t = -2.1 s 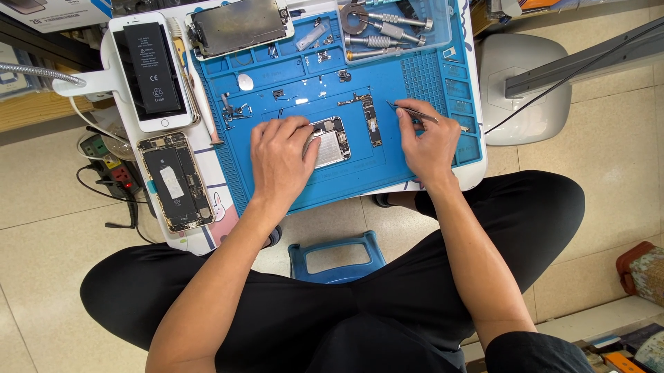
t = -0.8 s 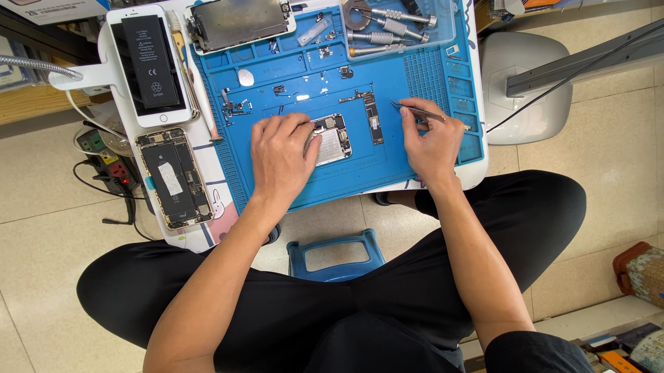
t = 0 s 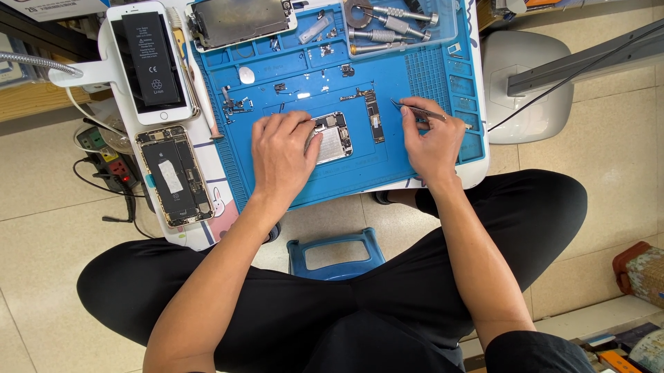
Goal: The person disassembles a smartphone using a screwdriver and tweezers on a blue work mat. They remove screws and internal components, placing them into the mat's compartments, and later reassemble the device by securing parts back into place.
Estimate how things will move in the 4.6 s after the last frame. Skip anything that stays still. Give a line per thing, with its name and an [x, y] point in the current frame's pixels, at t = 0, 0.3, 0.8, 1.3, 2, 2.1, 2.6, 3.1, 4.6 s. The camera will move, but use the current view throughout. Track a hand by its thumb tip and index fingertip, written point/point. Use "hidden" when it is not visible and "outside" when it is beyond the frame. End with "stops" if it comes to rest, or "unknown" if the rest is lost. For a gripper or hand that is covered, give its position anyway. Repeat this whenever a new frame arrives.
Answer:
curved metal tweezers: [423, 112] [425, 111] [424, 111] [429, 82] [426, 84] [431, 83] [469, 76] [472, 92] [457, 96]
right hand: [406, 108]/[402, 103] [406, 108]/[403, 102] [406, 107]/[402, 103] [414, 76]/[407, 72] [410, 79]/[407, 73] [412, 77]/[409, 71] [450, 67]/[449, 60] [453, 87]/[455, 80] [442, 92]/[439, 85]

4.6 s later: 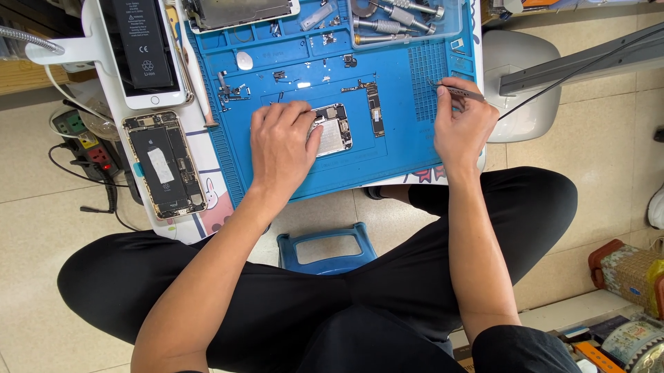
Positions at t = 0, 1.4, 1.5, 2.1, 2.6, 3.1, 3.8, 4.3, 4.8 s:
curved metal tweezers: [461, 92] [460, 89] [461, 89] [445, 88] [470, 95] [443, 113] [424, 130] stops
right hand: [444, 87]/[442, 80] [444, 87]/[440, 82] [444, 87]/[441, 81] [431, 84]/[427, 78] [447, 91]/[448, 89] [435, 130]/[447, 115] [397, 121]/[403, 113] [323, 133]/[320, 123] [325, 127]/[322, 123]

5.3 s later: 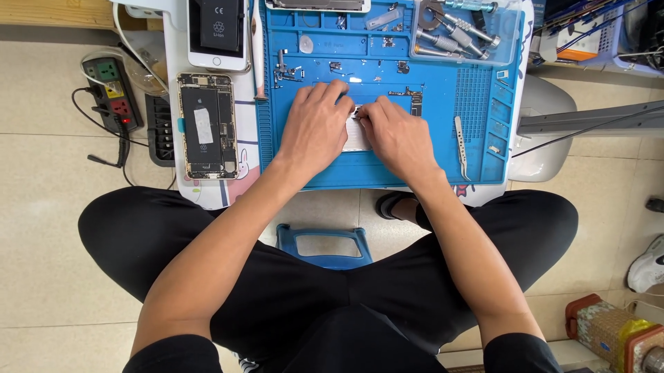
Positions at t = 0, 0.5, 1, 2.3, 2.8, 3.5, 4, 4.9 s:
small silver metal bracket: hidden hidden [363, 109] [361, 120] [357, 129] [389, 120] [387, 124] [433, 81]
left hand: [340, 121]/[346, 112] [354, 121]/[353, 111] [356, 111]/[355, 113] [352, 135]/[349, 124] [351, 132]/[349, 133] [384, 133]/[386, 123] [384, 136]/[386, 120] [352, 122]/[353, 110]
right hand: [368, 118]/[367, 115] [370, 112]/[367, 112] [373, 111]/[368, 112] [370, 124]/[366, 121] [365, 131]/[364, 126] [397, 118]/[391, 120] [396, 120]/[390, 124] [438, 76]/[439, 73]

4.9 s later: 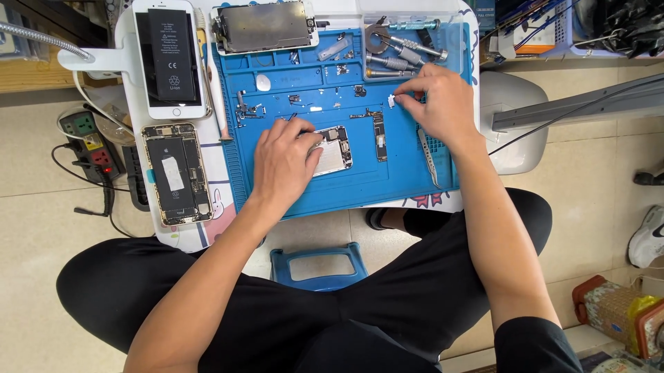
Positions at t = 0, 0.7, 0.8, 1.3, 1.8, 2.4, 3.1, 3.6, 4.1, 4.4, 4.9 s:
silver precision screwdriver: [409, 55] [409, 55] [409, 55] [409, 55] [410, 57] [421, 50] [354, 154] [362, 133] [358, 133] [348, 140] [341, 140]
left hand: [319, 150]/[318, 138] [320, 143]/[321, 144] [321, 141]/[322, 142] [323, 144]/[323, 138] [331, 141]/[328, 135] [320, 145]/[321, 147] [327, 150]/[324, 149] stops
right hand: [395, 95]/[396, 92] [445, 122]/[446, 126] [434, 153]/[439, 158] [426, 162]/[437, 166] [420, 66]/[422, 56] [427, 57]/[433, 49] [343, 160]/[345, 154] [352, 135]/[356, 131] [349, 133]/[355, 128] [339, 140]/[347, 135] [343, 132]/[346, 125]

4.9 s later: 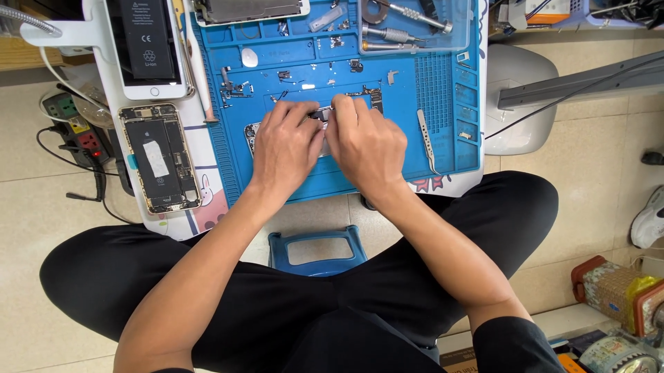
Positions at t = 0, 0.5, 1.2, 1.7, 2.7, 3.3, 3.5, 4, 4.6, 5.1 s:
silver precision screwdriver: [334, 119] [330, 118] [345, 117] [345, 115] [348, 120] [353, 122] [360, 122] [436, 111] [456, 97] [467, 96]
left hand: [321, 131]/[318, 129] [321, 131]/[318, 129] [320, 130]/[318, 129] [321, 130]/[317, 129] [325, 126]/[320, 126] [325, 125]/[319, 125] [327, 125]/[321, 128] [382, 112]/[378, 112] [387, 92]/[390, 93] [381, 84]/[384, 84]
right hand: [337, 111]/[339, 103] [337, 120]/[330, 114] [352, 109]/[348, 102] [346, 117]/[344, 104] [343, 121]/[344, 114] [346, 122]/[348, 114] [352, 122]/[356, 113] [422, 108]/[433, 99] [442, 95]/[452, 83] [451, 93]/[463, 83]

